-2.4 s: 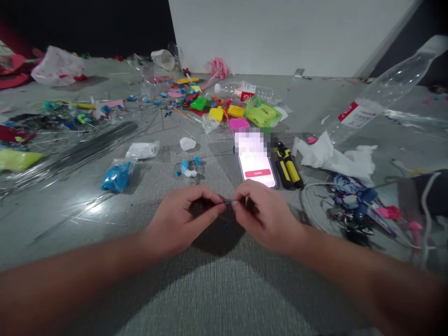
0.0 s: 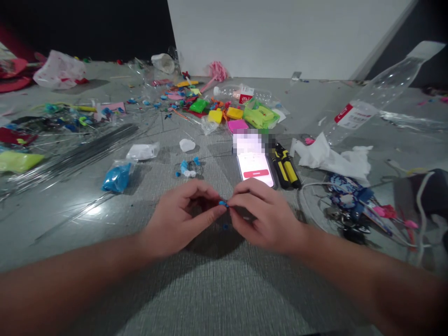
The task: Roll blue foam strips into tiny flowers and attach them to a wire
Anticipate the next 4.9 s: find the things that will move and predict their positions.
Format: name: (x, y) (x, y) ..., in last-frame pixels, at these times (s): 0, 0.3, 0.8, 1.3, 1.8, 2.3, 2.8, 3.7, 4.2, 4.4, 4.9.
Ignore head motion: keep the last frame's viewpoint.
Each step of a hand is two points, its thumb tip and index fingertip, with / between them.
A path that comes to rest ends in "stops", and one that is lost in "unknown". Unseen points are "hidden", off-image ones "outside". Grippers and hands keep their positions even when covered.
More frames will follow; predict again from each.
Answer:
blue foam petal: hidden hidden hidden (234, 205) hidden hidden hidden hidden (235, 201) (233, 206) (226, 223)
left hand: (223, 209)/(218, 202) (223, 210)/(220, 204) (225, 208)/(220, 204) (221, 207)/(224, 205) (213, 210)/(223, 204) (213, 207)/(219, 206) (216, 207)/(223, 204) (222, 207)/(222, 212) (220, 207)/(220, 211) (221, 207)/(220, 211) (229, 216)/(226, 224)
right hand: (235, 210)/(228, 209) (232, 214)/(228, 214) (231, 210)/(225, 208) (240, 203)/(238, 211) (241, 196)/(232, 193) (231, 202)/(233, 205) (228, 211)/(231, 212) (239, 197)/(228, 195) (234, 205)/(228, 198) (236, 198)/(229, 202) (232, 221)/(221, 217)

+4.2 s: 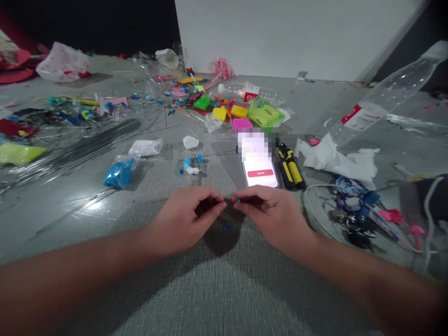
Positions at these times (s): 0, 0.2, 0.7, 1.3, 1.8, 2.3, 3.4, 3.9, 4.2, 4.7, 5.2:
tiny blue foam flower: (229, 226) (229, 226) (229, 226) (229, 226) (229, 226) (229, 226) (231, 219) (232, 223) (231, 227) (232, 230) (235, 237)
blue foam petal: (239, 201) (237, 206) (230, 222) (229, 222) (231, 230) (243, 210) (256, 205) (243, 227) (241, 230) (239, 230) hidden
left hand: (223, 206)/(223, 210) (224, 206)/(224, 210) (233, 216)/(230, 223) (231, 218)/(228, 223) (230, 227)/(227, 232) (228, 213)/(225, 217) (231, 227)/(229, 222) (234, 230)/(231, 229) (234, 236)/(232, 233) (235, 241)/(232, 237) (234, 248)/(237, 240)
right hand: (238, 204)/(232, 197) (240, 197)/(233, 201) (237, 220)/(226, 217) (235, 225)/(224, 215) (233, 235)/(230, 224) (243, 216)/(239, 214) (253, 209)/(252, 222) (240, 231)/(262, 251) (238, 235)/(261, 254) (237, 243)/(260, 254) (242, 265)/(249, 261)

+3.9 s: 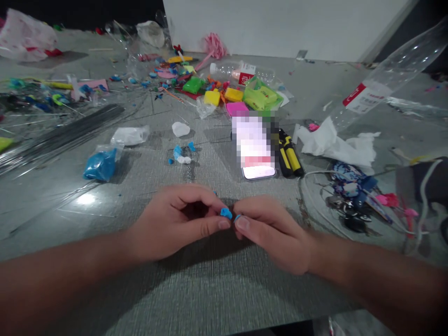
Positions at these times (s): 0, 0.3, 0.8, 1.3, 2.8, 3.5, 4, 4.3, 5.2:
tiny blue foam flower: (225, 214) (225, 218) (226, 222) (229, 229) (230, 247) (225, 221) stops
small blue foam strip: hidden (213, 194) (213, 194) (213, 194) (213, 194) (213, 194) (215, 196) (228, 199) (225, 205)
left hand: (229, 221)/(226, 220) (228, 227)/(227, 224) (230, 232)/(226, 229) (228, 240)/(232, 232) (226, 261)/(242, 249) (215, 230)/(217, 227) (206, 203)/(203, 208) (212, 207)/(220, 205) (215, 210)/(225, 200)
right hand: (234, 222)/(259, 241) (232, 226)/(257, 245) (231, 235)/(256, 245) (237, 257)/(244, 252) (232, 268)/(256, 251) (235, 190)/(230, 194) (231, 204)/(239, 218) (236, 193)/(243, 210) (232, 207)/(227, 210)

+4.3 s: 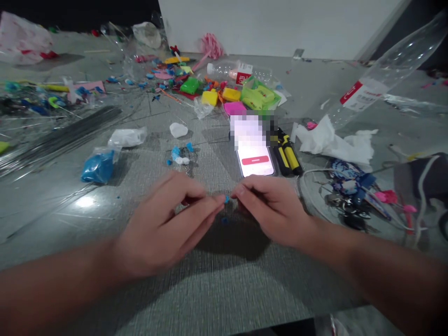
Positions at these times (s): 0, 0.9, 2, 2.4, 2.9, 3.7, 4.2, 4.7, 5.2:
small blue foam strip: (227, 199) (224, 205) (215, 196) hidden hidden hidden hidden hidden hidden
left hand: (211, 208)/(219, 205) (214, 211)/(224, 200) (211, 198)/(212, 195) (215, 197)/(216, 196) (221, 210)/(224, 211) (223, 212)/(224, 215) (225, 213)/(216, 217) (223, 212)/(220, 212) (223, 215)/(220, 216)
right hand: (235, 193)/(243, 210) (231, 208)/(226, 210) (235, 187)/(228, 193) (232, 189)/(230, 189) (228, 216)/(215, 211) (226, 216)/(222, 207) (227, 210)/(223, 201) (228, 214)/(219, 209) (230, 212)/(218, 210)

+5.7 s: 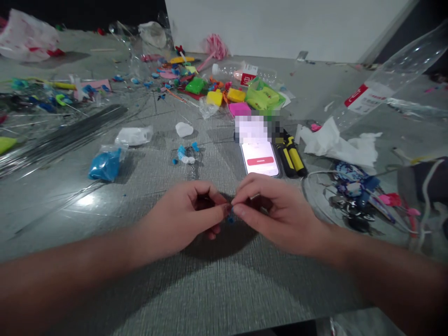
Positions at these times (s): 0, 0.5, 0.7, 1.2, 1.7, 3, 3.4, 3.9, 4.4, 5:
tiny blue foam flower: (230, 220) (230, 220) (230, 220) (230, 217) (232, 207) (232, 209) (233, 217) (233, 217) (231, 213) (232, 212)
blue foam petal: (232, 209) (240, 206) (254, 189) (254, 192) (245, 206) (239, 210) hidden hidden hidden hidden
left hand: (232, 209)/(225, 216) (233, 228)/(229, 208) (230, 232)/(226, 209) (227, 221)/(232, 217) (232, 215)/(232, 210) (231, 218)/(235, 212) (229, 227)/(240, 216) (229, 226)/(241, 217) (230, 218)/(239, 211) (228, 217)/(241, 206)
right hand: (237, 209)/(237, 209) (243, 206)/(239, 201) (257, 189)/(247, 194) (259, 192)/(248, 205) (249, 207)/(252, 220) (243, 216)/(249, 227) (240, 223)/(246, 228) (238, 229)/(253, 233) (241, 219)/(246, 230) (238, 207)/(234, 216)

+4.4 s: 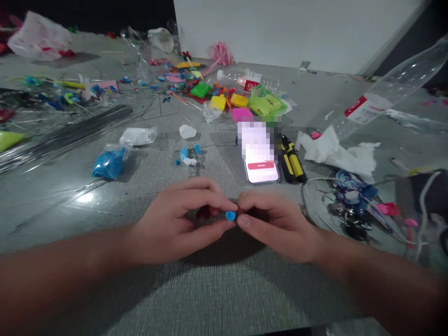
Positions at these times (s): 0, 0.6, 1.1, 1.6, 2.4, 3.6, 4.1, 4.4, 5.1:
tiny blue foam flower: (230, 216) (232, 215) (232, 214) (236, 221) (230, 226) stops
left hand: (229, 221)/(238, 214) (227, 220)/(241, 209) (227, 219)/(240, 208) (232, 226)/(241, 218) (215, 221)/(216, 219) (224, 210)/(234, 200) (223, 212)/(233, 207) (223, 204)/(232, 198) (225, 202)/(227, 198)
right hand: (240, 222)/(244, 233) (237, 210)/(233, 219) (237, 210)/(231, 218) (248, 186)/(244, 199) (242, 191)/(243, 203) (236, 206)/(233, 206) (246, 199)/(248, 207) (248, 183)/(244, 193) (240, 186)/(236, 188)

